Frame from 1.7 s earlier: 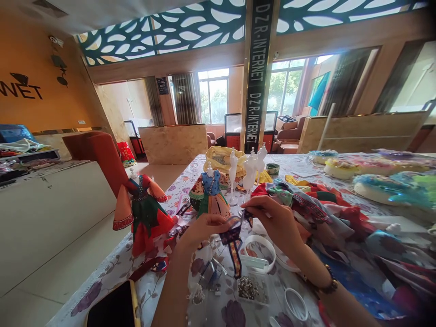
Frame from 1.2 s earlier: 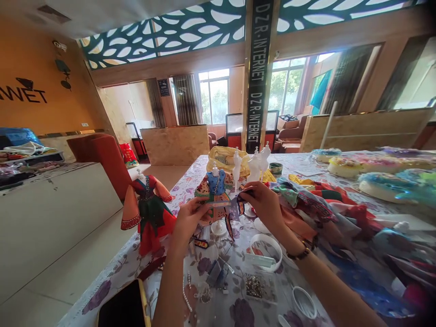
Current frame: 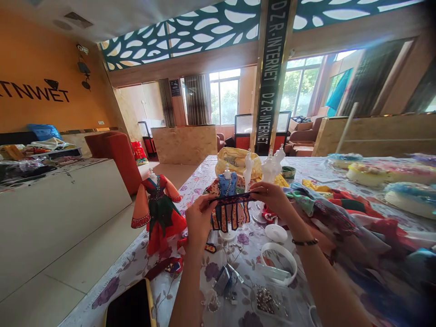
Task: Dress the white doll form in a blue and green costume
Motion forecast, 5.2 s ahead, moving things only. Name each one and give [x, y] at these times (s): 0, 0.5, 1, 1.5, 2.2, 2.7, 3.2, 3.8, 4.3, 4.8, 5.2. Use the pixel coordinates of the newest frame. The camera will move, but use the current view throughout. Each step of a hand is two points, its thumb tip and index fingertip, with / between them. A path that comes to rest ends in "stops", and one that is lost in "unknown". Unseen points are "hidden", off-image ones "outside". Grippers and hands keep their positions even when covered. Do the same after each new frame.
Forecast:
navy belt with hanging orange strips: [230, 208] [228, 206] [227, 205] [228, 206] [230, 208] [238, 234] [301, 229] [352, 271] [357, 301] stops
red patterned ribbon: [336, 214] [336, 214] [336, 214] [336, 214] [336, 214] [336, 214] [336, 214] [336, 214] [336, 214] [336, 214] [351, 217]
left hand: [217, 202]/[216, 197] [213, 198]/[208, 199] [213, 192]/[207, 194] [216, 189]/[209, 191] [220, 201]/[211, 200] [233, 218]/[227, 216] [286, 220]/[272, 214] [346, 251]/[332, 245] [340, 252]/[336, 254] [345, 226]/[335, 226] [410, 220]/[379, 217]
right hand: [249, 195]/[251, 190] [246, 188]/[248, 185] [245, 186]/[245, 182] [246, 184]/[246, 182] [249, 191]/[249, 189] [265, 206]/[260, 200] [352, 224]/[346, 218] outside/[409, 273] [435, 279]/[417, 269] outside/[426, 261] [395, 229]/[372, 228]

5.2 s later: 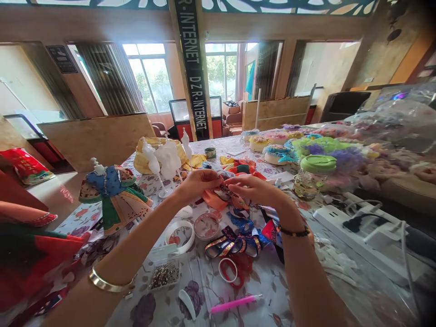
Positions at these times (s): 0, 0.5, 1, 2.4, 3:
red patterned ribbon: [223, 186] [233, 186] [237, 187] [215, 160] [174, 155]
pale grey-green fabric piece: [237, 195] [237, 195] [237, 195] hidden [217, 199]
left hand: [228, 181]/[222, 183] [227, 187]/[225, 189] [230, 192]/[235, 183] [209, 125]/[208, 127] [146, 126]/[137, 125]
right hand: [228, 189]/[224, 192] [244, 188]/[250, 195] [245, 198]/[243, 200] unknown

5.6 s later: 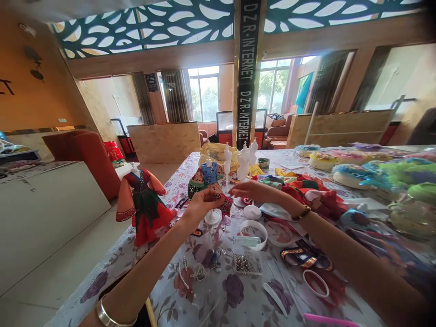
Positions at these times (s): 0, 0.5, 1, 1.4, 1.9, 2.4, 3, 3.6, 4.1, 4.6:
red patterned ribbon: [219, 198] [211, 193] [207, 188] [215, 190] [210, 185] [209, 182] [208, 176] [212, 184] stops
left hand: [228, 199]/[221, 198] [214, 199]/[212, 193] [202, 192]/[200, 193] [192, 200]/[193, 200] [187, 191]/[193, 193] [199, 185]/[201, 182] [199, 177]/[194, 174] [191, 182]/[194, 182] [203, 195]/[200, 184] [197, 194]/[195, 181]
right hand: [233, 195]/[232, 196] [228, 181]/[227, 191] [237, 173]/[241, 178] [238, 185]/[238, 185] [229, 175]/[227, 173] unknown

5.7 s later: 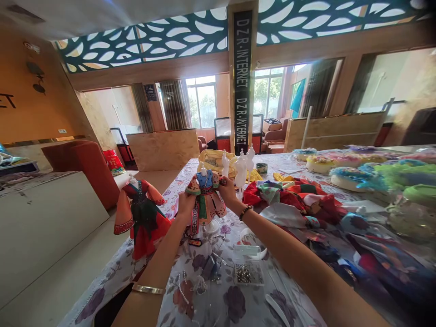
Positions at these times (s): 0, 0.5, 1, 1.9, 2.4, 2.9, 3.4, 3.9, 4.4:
red patterned ribbon: [202, 195] [209, 196] [270, 194] [293, 198] [286, 216] stops
doll form in blue and green costume: [206, 192] [206, 192] [208, 195] [210, 192] [205, 195] [189, 181] [179, 174] [167, 177] [159, 182]
left hand: [195, 185]/[194, 183] [199, 199]/[198, 202] [210, 216]/[201, 206] [212, 194]/[207, 193] [208, 196]/[202, 193] [193, 183]/[190, 176] [182, 201]/[178, 193] [148, 241]/[140, 245] [141, 261]/[135, 267]
right hand: [215, 177]/[214, 175] [225, 184]/[223, 182] [300, 167]/[302, 170] [296, 154]/[296, 151] [194, 167]/[195, 166] [178, 151]/[177, 156] [163, 145]/[165, 143] [154, 153]/[156, 149] [149, 167]/[150, 163]

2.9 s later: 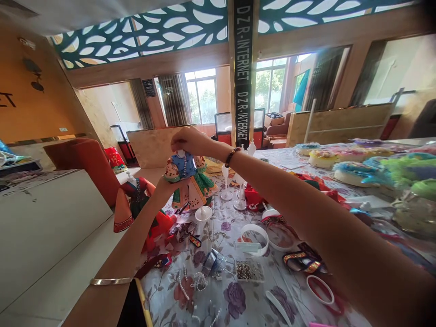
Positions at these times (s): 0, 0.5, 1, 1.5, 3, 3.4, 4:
doll form in blue and green costume: [187, 179] [177, 171] [165, 174] [158, 180] stops
bare white doll form: [240, 182] [240, 182] [240, 182] [240, 182] [241, 181] [241, 183] [371, 283]
smartphone in yellow case: [135, 307] [135, 307] [135, 307] [135, 307] outside outside outside
left hand: [191, 181]/[188, 173] [181, 198]/[177, 191] [148, 238]/[140, 242] [141, 259]/[135, 264] outside/[129, 285] outside/[128, 306] outside/[110, 299]
right hand: [175, 148]/[174, 153] [160, 142]/[162, 140] [152, 150]/[153, 146] [147, 165]/[148, 160] [234, 160]/[235, 155] [236, 158]/[238, 153] [379, 203]/[370, 192]

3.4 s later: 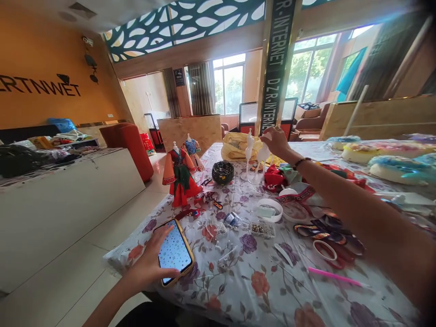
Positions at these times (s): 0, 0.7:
bare white doll form: [263, 153] [339, 179]
left hand: [177, 265]/[174, 227] [162, 239]/[160, 223]
right hand: [261, 136]/[263, 132] [373, 150]/[368, 143]

